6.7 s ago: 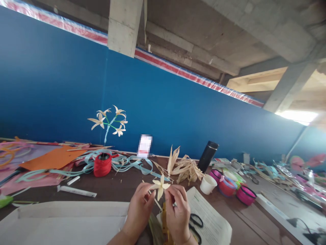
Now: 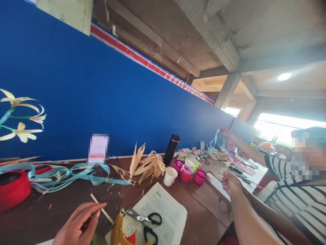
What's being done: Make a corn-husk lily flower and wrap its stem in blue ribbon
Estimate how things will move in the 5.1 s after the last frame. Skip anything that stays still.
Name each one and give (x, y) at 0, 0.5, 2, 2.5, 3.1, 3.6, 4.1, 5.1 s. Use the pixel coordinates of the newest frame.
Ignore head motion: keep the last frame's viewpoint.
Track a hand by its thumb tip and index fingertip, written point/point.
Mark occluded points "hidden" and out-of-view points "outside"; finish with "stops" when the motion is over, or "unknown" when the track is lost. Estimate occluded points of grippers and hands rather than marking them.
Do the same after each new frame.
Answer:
single corn-husk lily flower: (226, 170) (229, 170) hidden hidden (218, 169) (216, 170) stops
left hand: (99, 215)/(103, 207) (99, 214)/(103, 206) (65, 176)/(70, 167) outside outside/(9, 133) outside/(9, 133) outside/(10, 133) outside

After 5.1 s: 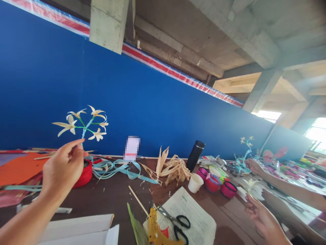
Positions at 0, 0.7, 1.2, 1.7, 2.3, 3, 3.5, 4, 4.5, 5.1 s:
single corn-husk lily flower: (250, 184) (250, 186) (245, 186) (246, 185) (247, 185) (232, 178) (223, 173) (221, 172) (208, 164) (169, 161)
left hand: (81, 147)/(84, 141) (111, 186)/(113, 185) (77, 174)/(77, 175) (102, 178)/(102, 177) (125, 182)/(126, 180) (134, 193)/(135, 188) stops

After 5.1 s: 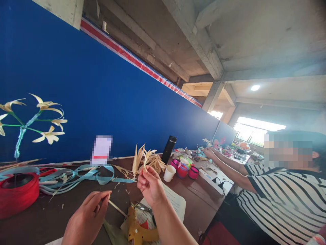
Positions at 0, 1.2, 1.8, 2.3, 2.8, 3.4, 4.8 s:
single corn-husk lily flower: (147, 157) (148, 159) (143, 164) (125, 172) (119, 180) (121, 180) (119, 183)
left hand: (108, 199)/(109, 193) (110, 198)/(110, 194) (110, 198)/(113, 195) (113, 196)/(116, 192) (117, 194)/(120, 191) (119, 196)/(122, 192) (117, 194)/(115, 202)
right hand: (145, 169)/(145, 172) (146, 170)/(146, 172) (141, 175)/(141, 177) (126, 187)/(125, 190) (121, 194)/(119, 198) (122, 194)/(120, 201) (119, 197)/(117, 203)

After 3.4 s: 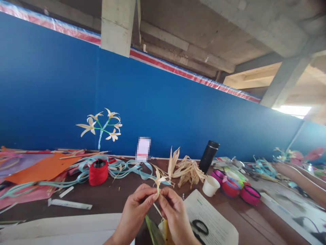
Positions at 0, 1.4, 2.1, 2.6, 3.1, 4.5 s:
single corn-husk lily flower: (158, 180) (157, 182) (157, 182) (162, 188) (163, 192) (165, 188)
left hand: (157, 195)/(159, 193) (155, 193)/(153, 200) (155, 192)/(153, 200) (154, 195)/(156, 200) (155, 197)/(157, 201) (157, 198)/(160, 201)
right hand: (159, 195)/(158, 201) (157, 197)/(155, 202) (159, 194)/(157, 193) (157, 196)/(157, 196) (159, 197)/(160, 200) (163, 194)/(161, 200)

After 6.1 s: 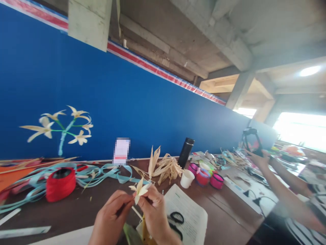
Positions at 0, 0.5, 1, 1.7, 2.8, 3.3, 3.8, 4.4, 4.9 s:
single corn-husk lily flower: (139, 190) (135, 188) (136, 187) (133, 182) (138, 185) (139, 190) (134, 188) (131, 187) hidden
left hand: (133, 200)/(135, 203) (132, 203)/(128, 199) unknown
right hand: (136, 197)/(136, 201) (132, 201)/(134, 197) (132, 201)/(134, 196) (136, 197)/(135, 190) (134, 196)/(134, 199) (135, 198)/(135, 202) (131, 201)/(134, 195) (135, 203)/(139, 197) unknown

